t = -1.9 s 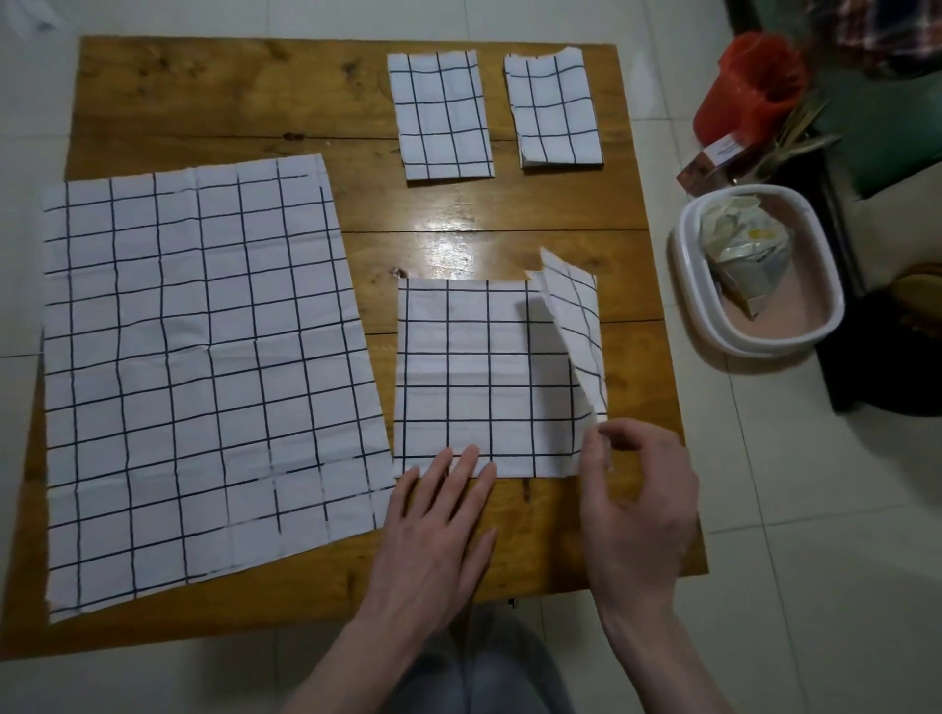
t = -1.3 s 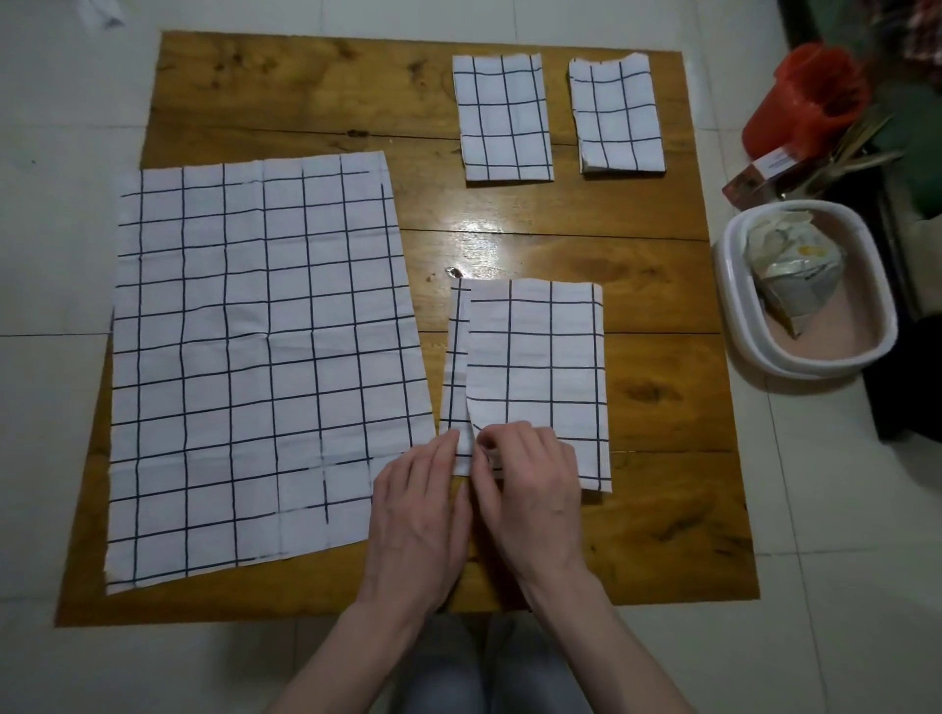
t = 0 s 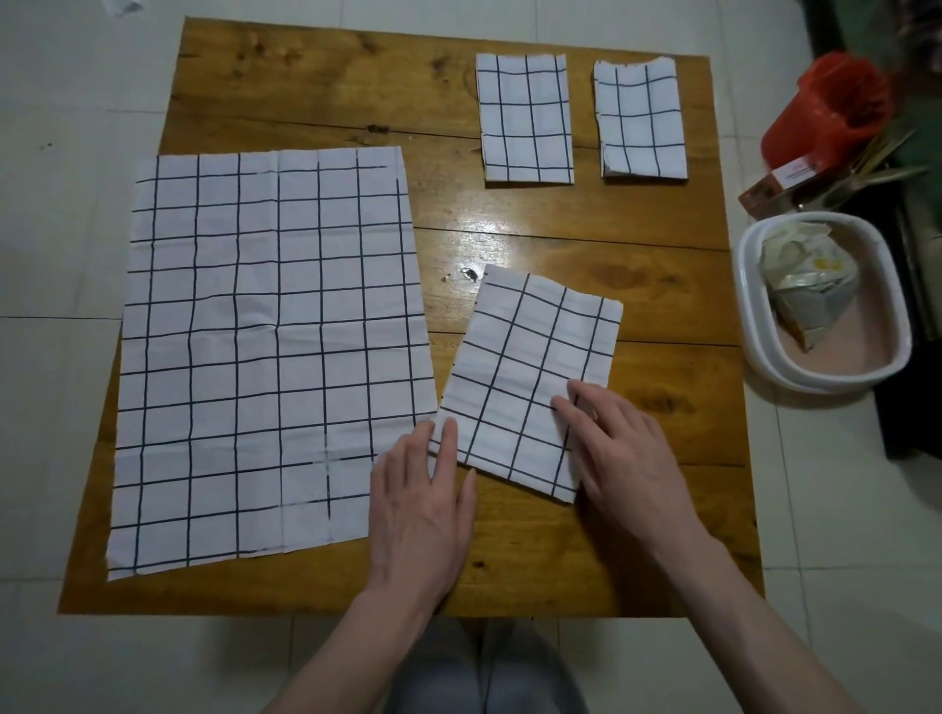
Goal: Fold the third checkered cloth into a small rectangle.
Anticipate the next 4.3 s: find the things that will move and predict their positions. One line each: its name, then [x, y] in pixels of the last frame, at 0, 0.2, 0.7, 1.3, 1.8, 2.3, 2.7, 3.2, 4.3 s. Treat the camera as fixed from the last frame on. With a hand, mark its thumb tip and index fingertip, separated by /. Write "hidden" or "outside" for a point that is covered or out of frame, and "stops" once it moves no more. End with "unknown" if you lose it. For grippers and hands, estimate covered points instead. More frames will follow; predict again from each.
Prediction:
white checkered cloth: [530, 378] [544, 383] [567, 371] [563, 372] [564, 372] [563, 373] [562, 373] [565, 383] [594, 400]
left hand: [462, 469]/[438, 422] [469, 450]/[443, 404] [503, 497]/[497, 447] [511, 502]/[496, 440] [502, 502]/[495, 439] [501, 500]/[495, 441] [508, 500]/[497, 441] [505, 506]/[493, 446] [529, 509]/[515, 457]
right hand: [576, 443]/[564, 398] [566, 455]/[573, 412] [551, 469]/[551, 422] [527, 500]/[535, 441] [567, 505]/[583, 440] [618, 495]/[646, 439] [621, 470]/[648, 429] [634, 434]/[668, 427] [665, 454]/[665, 448]

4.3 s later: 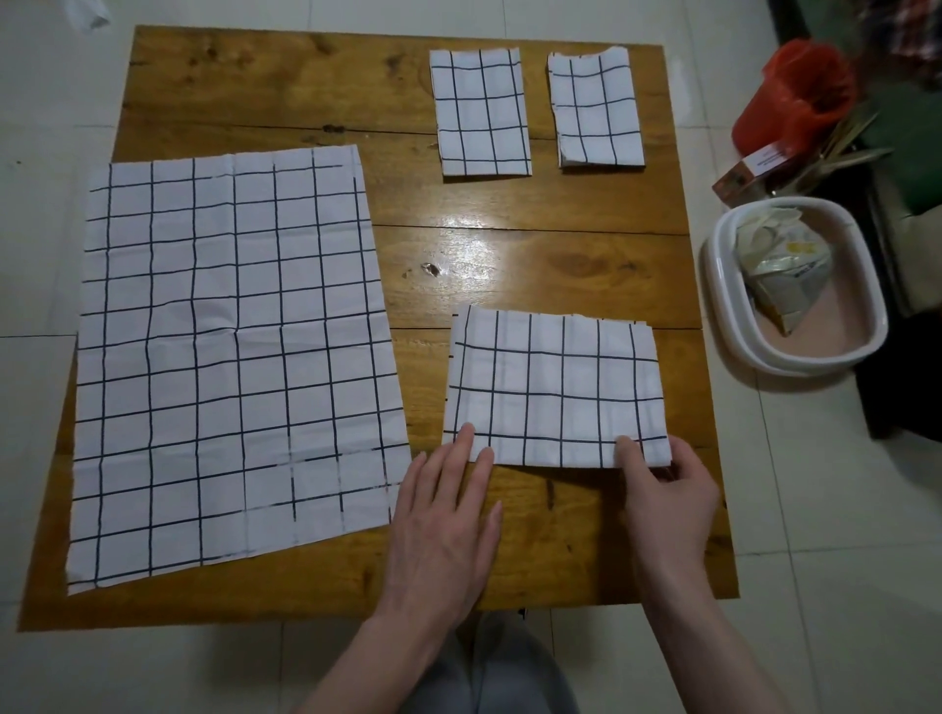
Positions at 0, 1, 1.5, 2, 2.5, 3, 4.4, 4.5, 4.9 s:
white checkered cloth: [556, 389] [533, 389] [503, 383] [497, 389] [497, 388] [521, 418] [551, 377] stops
left hand: [495, 500]/[481, 450] [498, 473]/[475, 419] [480, 483]/[448, 412] [459, 483]/[461, 426] [457, 451]/[446, 406] [470, 386]/[461, 360] [507, 465]/[492, 406] [504, 467]/[491, 406] [498, 469]/[493, 406]
right hand: [628, 438]/[627, 432] [586, 439]/[589, 405] [488, 443]/[487, 394] [518, 430]/[508, 395] [528, 421]/[521, 390] [529, 466]/[520, 442] [515, 476]/[514, 417] [510, 476]/[509, 417] [531, 492]/[537, 423]

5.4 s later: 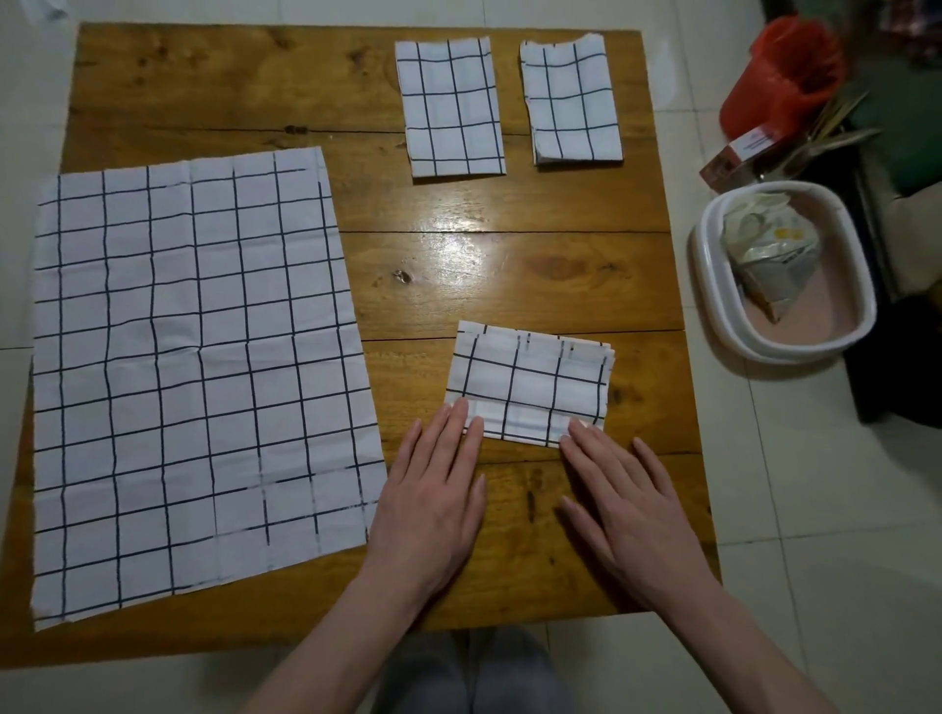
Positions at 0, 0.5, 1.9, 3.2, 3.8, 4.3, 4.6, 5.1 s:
white checkered cloth: [530, 386] [526, 384] [194, 627] hidden hidden hidden hidden outside
left hand: [481, 472]/[471, 416] [481, 426]/[451, 382] [57, 618]/[58, 510] unknown
right hand: [563, 494]/[566, 437] [536, 375]/[551, 312] [262, 654]/[293, 549] unknown

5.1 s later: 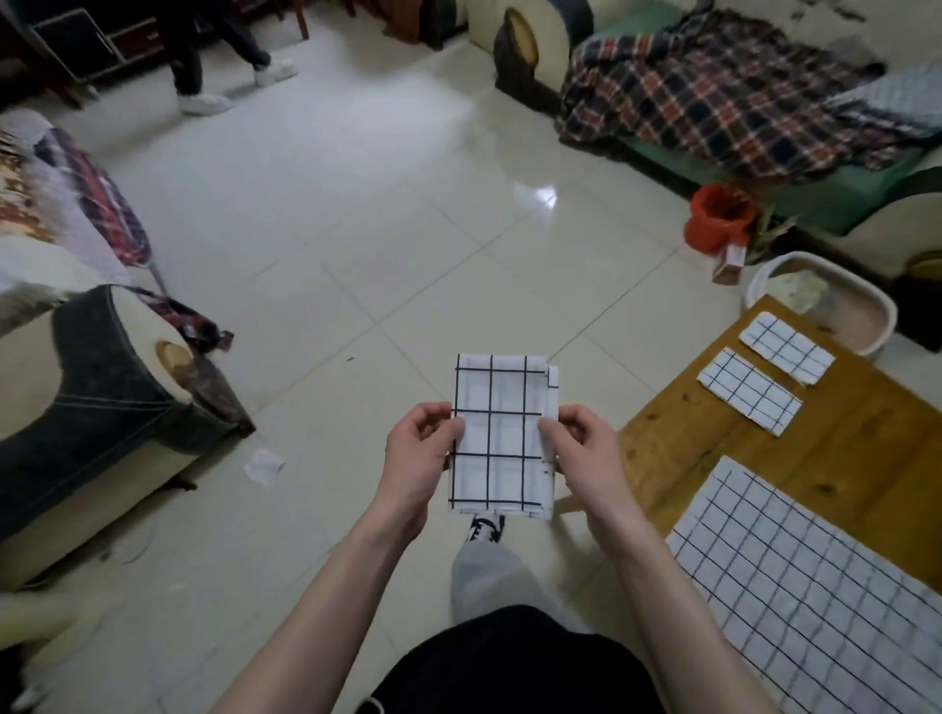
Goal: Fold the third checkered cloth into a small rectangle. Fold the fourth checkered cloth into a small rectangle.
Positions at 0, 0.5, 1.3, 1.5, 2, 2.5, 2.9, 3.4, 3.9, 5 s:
white checkered cloth: [503, 436] [540, 297] [622, 194] [647, 198] [709, 248] [742, 322] [743, 381] [720, 429] [707, 437] [711, 437]
left hand: [459, 423]/[458, 414] [506, 274]/[508, 271] [609, 162]/[616, 161] [637, 165]/[644, 168] [715, 214]/[721, 218] [761, 288]/[767, 293] [766, 359]/[769, 361] [741, 413]/[754, 417] [726, 416]/[736, 425] [864, 354]/[885, 379]
right hand: [546, 423]/[540, 429] [581, 282]/[574, 287] [652, 197]/[651, 198] [676, 199]/[677, 199] [727, 263]/[722, 261] [753, 342]/[756, 342] [747, 398]/[746, 396] [721, 446]/[721, 449] [707, 452]/[708, 461] [827, 379]/[851, 441]

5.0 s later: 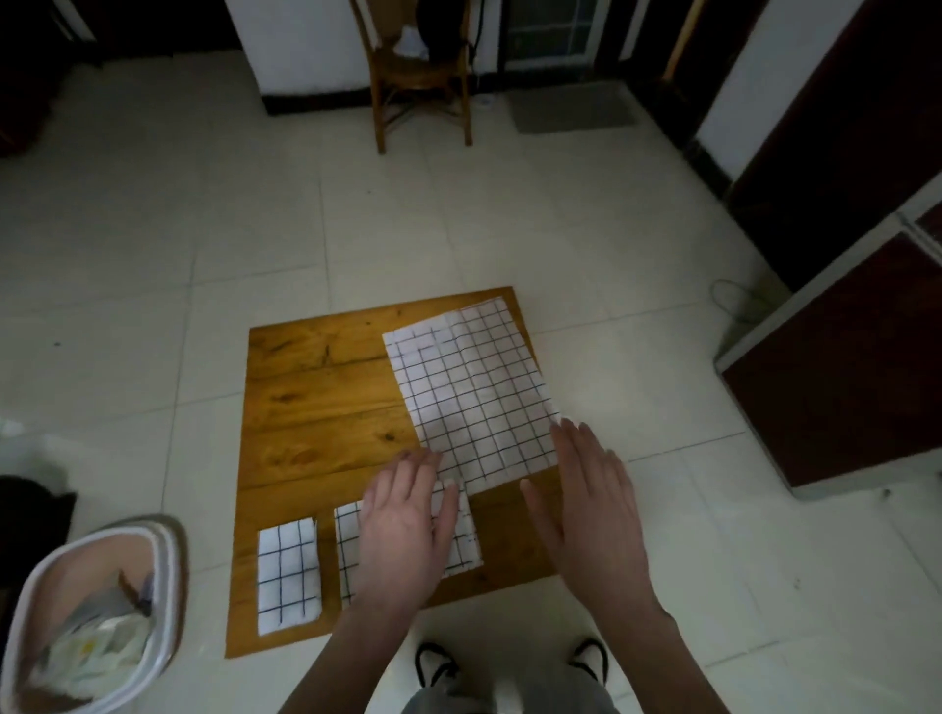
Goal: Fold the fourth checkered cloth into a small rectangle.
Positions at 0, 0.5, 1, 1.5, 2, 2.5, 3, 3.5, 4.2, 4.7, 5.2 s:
left hand: [450, 488]/[439, 460] [624, 423]/[600, 394] [730, 322]/[690, 306] [656, 213]/[624, 209] [602, 121]/[576, 120] [541, 61]/[515, 67] [448, 92]/[426, 109] [372, 148]/[358, 169] [399, 201]/[408, 230] [461, 257]/[474, 278] [469, 335]/[480, 355]
right hand: [531, 482]/[556, 429] [722, 431]/[722, 395] [824, 322]/[812, 287] [715, 206]/[704, 189] [647, 104]/[636, 91] [566, 29]/[544, 30] [453, 57]/[428, 59] [356, 109]/[324, 118] [342, 186]/[315, 216] [406, 255]/[395, 285] [441, 333]/[437, 361]

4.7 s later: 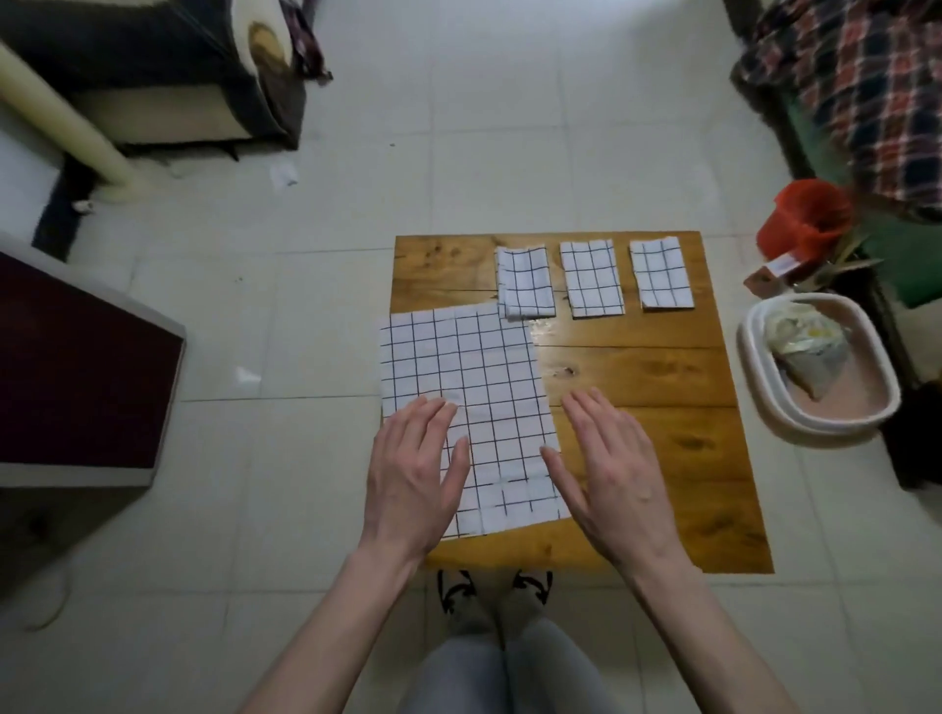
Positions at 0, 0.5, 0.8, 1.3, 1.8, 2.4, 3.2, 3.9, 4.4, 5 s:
white checkered cloth: [465, 417] [465, 417] [465, 419] [469, 451] [477, 463] [483, 460] [498, 360] [502, 414] stops
left hand: [458, 438]/[446, 408] [457, 447]/[449, 421] [465, 443]/[455, 411] [466, 479]/[457, 445] [444, 470]/[443, 444] [451, 465]/[447, 457] [421, 368]/[435, 353] [434, 491]/[454, 448] [479, 508]/[475, 470] [477, 505]/[474, 466]
right hand: [547, 449]/[568, 398] [495, 454]/[505, 418] [493, 438]/[501, 405] [495, 475]/[503, 436] [520, 468]/[515, 446] [517, 447]/[518, 447] [566, 369]/[559, 352] [563, 478]/[556, 453] [473, 503]/[483, 464] [510, 507]/[525, 467]

